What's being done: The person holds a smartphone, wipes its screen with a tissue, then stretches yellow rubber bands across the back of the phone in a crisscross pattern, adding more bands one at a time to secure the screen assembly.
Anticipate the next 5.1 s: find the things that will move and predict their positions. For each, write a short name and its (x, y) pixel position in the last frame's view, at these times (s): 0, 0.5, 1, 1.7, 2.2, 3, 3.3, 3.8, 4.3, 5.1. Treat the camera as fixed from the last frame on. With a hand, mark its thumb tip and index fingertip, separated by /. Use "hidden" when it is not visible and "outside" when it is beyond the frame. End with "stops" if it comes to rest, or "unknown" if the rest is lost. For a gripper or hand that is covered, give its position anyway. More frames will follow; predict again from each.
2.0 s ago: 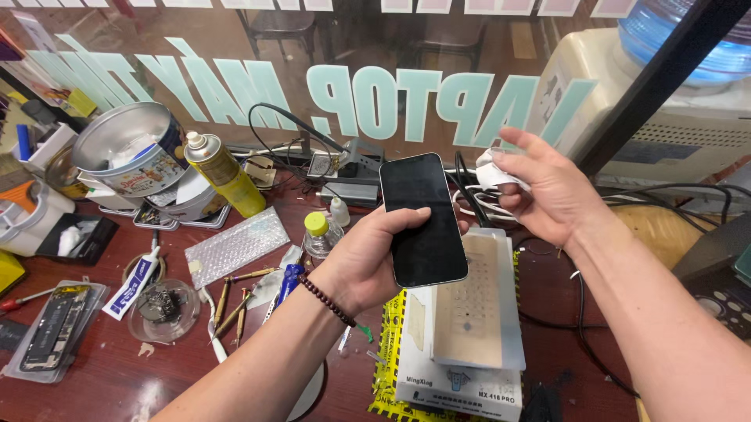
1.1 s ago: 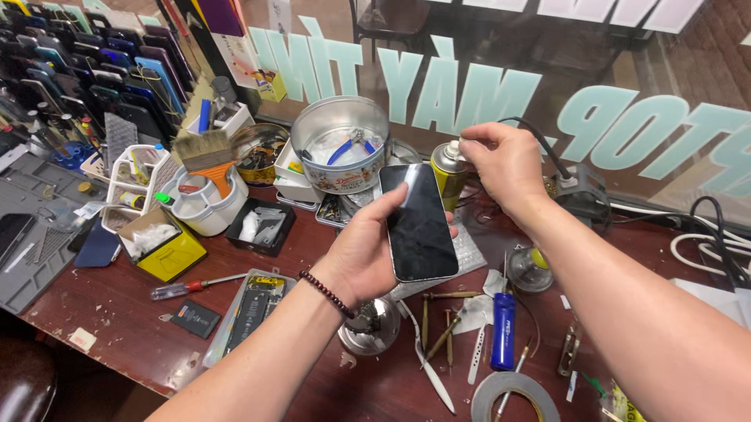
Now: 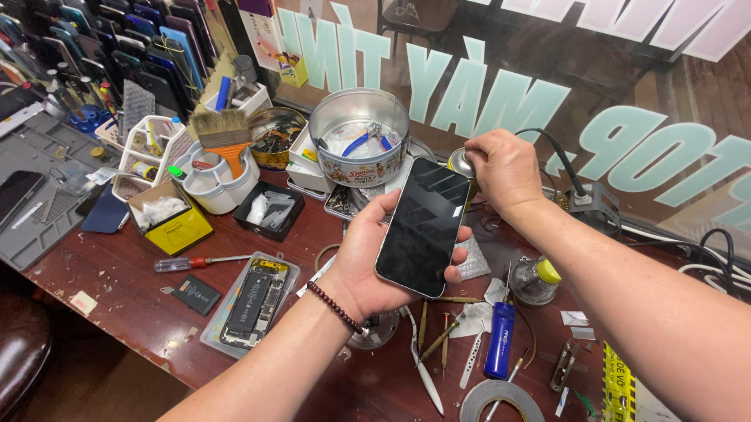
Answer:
black-screen smartphone: (424, 227) (488, 254) (527, 271) (537, 231) (519, 205) (516, 193) (543, 220) (534, 226) (533, 235) (525, 238)
small white tissue: (466, 154) (480, 230) (563, 219) (500, 249) (545, 250) (631, 252) (586, 222) (581, 198) (569, 209) (577, 169)
left hand: (398, 190)/(453, 203) (466, 208)/(523, 232) (496, 192)/(577, 254) (490, 182)/(564, 253) (489, 178)/(544, 210) (496, 150)/(548, 179) (544, 203)/(563, 213) (538, 212)/(557, 221) (513, 172)/(563, 212) (513, 176)/(573, 228)
right hand: (468, 154)/(467, 148) (485, 238)/(482, 228) (543, 216)/(543, 209) (522, 266)/(519, 258) (529, 255)/(529, 247) (635, 260)/(637, 241) (591, 227)/(587, 214) (586, 213)/(581, 201) (560, 217)/(560, 205) (580, 176)/(575, 166)

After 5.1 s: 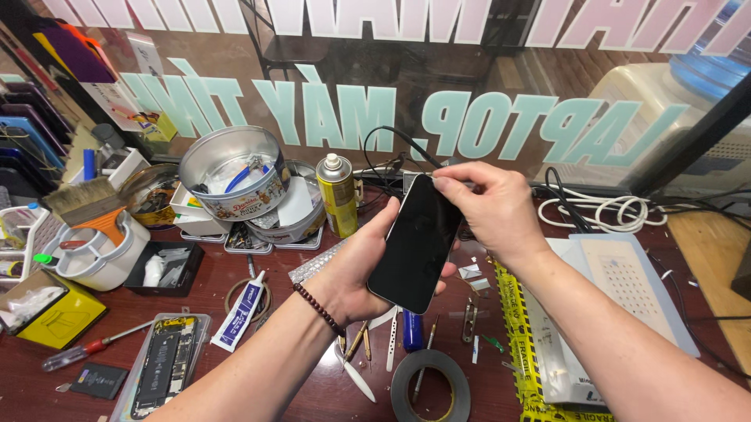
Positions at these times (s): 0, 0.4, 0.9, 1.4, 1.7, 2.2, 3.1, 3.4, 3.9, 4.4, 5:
black-screen smartphone: (417, 243) (407, 232) (409, 233) (408, 229) (419, 240) (409, 219) (406, 241) (406, 244) (396, 215) (378, 205) (430, 224)
small white tissue: (435, 179) (456, 191) (459, 190) (452, 198) (432, 182) (377, 245) (392, 208) (392, 209) (369, 243) (503, 238) (455, 218)
left hand: (393, 197)/(447, 224) (386, 186)/(439, 214) (386, 187)/(440, 212) (393, 190)/(435, 204) (402, 198)/(444, 218) (396, 186)/(426, 202) (407, 190)/(435, 213) (404, 196)/(426, 214) (379, 188)/(407, 197) (326, 176)/(405, 183) (409, 202)/(449, 205)
right hand: (438, 185)/(435, 177) (445, 172)/(438, 175) (461, 183)/(460, 179) (447, 206)/(445, 199) (426, 196)/(426, 186) (396, 249)/(392, 239) (388, 233)/(383, 224) (387, 241)/(382, 233) (384, 266)/(379, 257) (509, 225)/(503, 225) (469, 224)/(465, 210)

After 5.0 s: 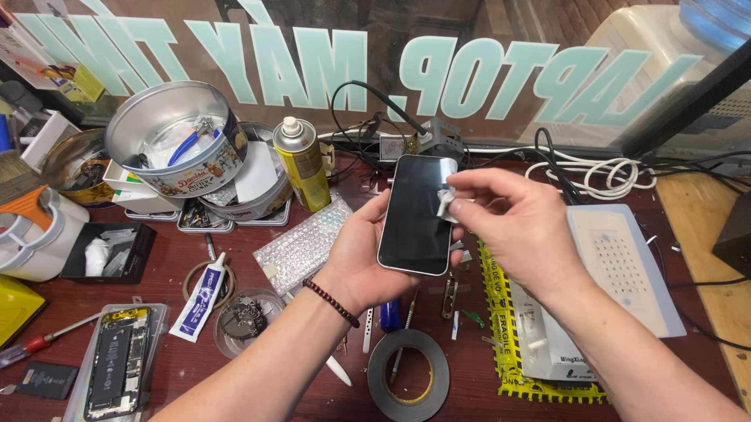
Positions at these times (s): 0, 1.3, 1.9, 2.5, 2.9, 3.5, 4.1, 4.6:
black-screen smartphone: (418, 215) (424, 213) (422, 260) (409, 270) (408, 267) (409, 250) (362, 235) (276, 224)
small white tissue: (447, 205) (364, 250) (360, 257) (364, 246) (362, 250) (341, 263) (430, 118) (295, 123)
left hand: (393, 188)/(440, 193) (395, 184)/(430, 201) (362, 205)/(437, 219) (353, 197)/(440, 224) (354, 198)/(445, 234) (350, 193)/(425, 217) (299, 182)/(398, 207) (250, 191)/(300, 200)
right hand: (463, 213)/(458, 196) (382, 233)/(383, 228) (382, 248)/(385, 239) (374, 257)/(381, 243) (372, 250)/(378, 239) (364, 251)/(368, 240) (429, 105)/(428, 107) (299, 122)/(298, 111)

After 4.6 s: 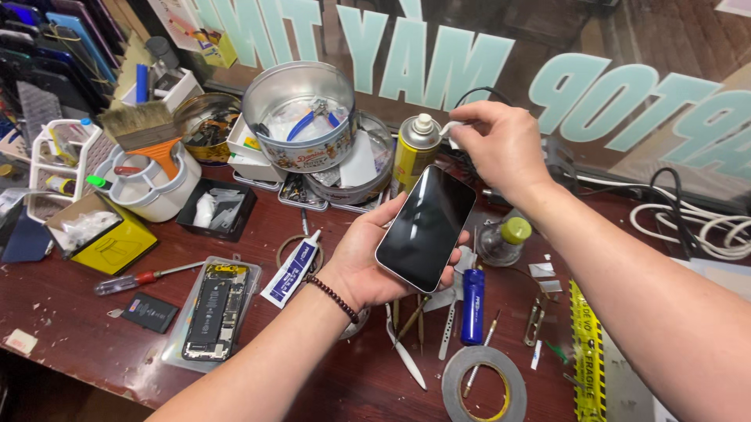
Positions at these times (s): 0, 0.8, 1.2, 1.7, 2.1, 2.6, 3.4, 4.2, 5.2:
black-screen smartphone: (426, 229) (411, 219) (405, 242) (471, 246) (449, 231) (438, 233) (473, 214) (552, 302) (573, 297)
small white tissue: (451, 131) (415, 120) (391, 227) (415, 290) (430, 300) (461, 314) (518, 291) (559, 277) (631, 306)
left hand: (405, 191)/(457, 211) (392, 182)/(440, 199) (394, 194)/(429, 203) (410, 192)/(478, 219) (436, 192)/(481, 225) (412, 197)/(450, 202) (476, 191)/(508, 194) (495, 202)/(602, 276) (516, 219)/(628, 280)
right hand: (456, 131)/(456, 120) (421, 122)/(418, 114) (399, 208)/(395, 199) (428, 257)/(425, 245) (446, 296)/(446, 283) (466, 308)/(470, 292) (539, 283)/(534, 267) (566, 263)/(563, 245) (617, 298)/(612, 282)

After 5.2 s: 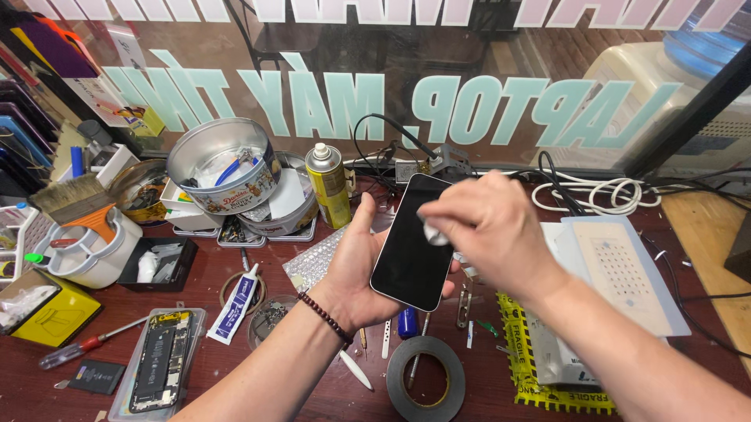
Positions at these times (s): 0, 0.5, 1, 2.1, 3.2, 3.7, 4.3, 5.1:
black-screen smartphone: (415, 241) (433, 248) (444, 244) (440, 240) (437, 237) (426, 237) (427, 235) (414, 244)
small white tissue: (433, 230) (474, 199) (487, 206) (469, 232) (473, 206) (465, 205) (502, 186) (425, 288)
left hand: (363, 191)/(446, 217) (405, 200)/(466, 219) (420, 201)/(477, 219) (419, 203)/(471, 217) (412, 202)/(460, 216) (411, 201)/(446, 214) (403, 196)/(460, 219) (395, 209)/(434, 223)
right hand: (422, 226)/(417, 215) (481, 194)/(478, 187) (490, 194)/(491, 188) (480, 220)/(476, 218) (477, 205)/(480, 203) (467, 199)/(472, 198) (506, 176)/(512, 150) (431, 279)/(431, 273)

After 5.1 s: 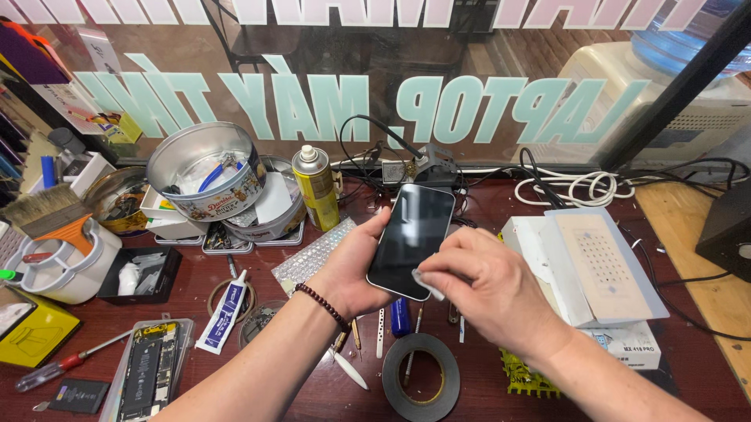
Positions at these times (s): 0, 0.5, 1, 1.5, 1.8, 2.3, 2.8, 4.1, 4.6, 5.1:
black-screen smartphone: (411, 241) (339, 244) (277, 228) (289, 219) (294, 231) (387, 235) (486, 235) (463, 254) (436, 251) (418, 257)
small white tissue: (426, 284) (370, 169) (291, 137) (295, 141) (292, 181) (367, 211) (479, 241) (457, 241) (414, 224) (392, 229)
left hand: (390, 208)/(430, 220) (320, 214)/(364, 220) (257, 202)/(294, 204) (273, 194)/(306, 195) (285, 200)/(314, 202) (358, 187)/(413, 210) (429, 191)/(502, 230) (416, 202)/(495, 230) (391, 190)/(465, 215) (382, 191)/(455, 221)
right hand: (431, 275)/(431, 269) (374, 159)/(370, 152) (294, 136)/(290, 131) (298, 139)/(293, 135) (298, 170)/(297, 162) (376, 209)/(375, 204) (485, 237)/(489, 232) (458, 233)/(463, 234) (425, 222)/(430, 219) (403, 230)/(409, 228)

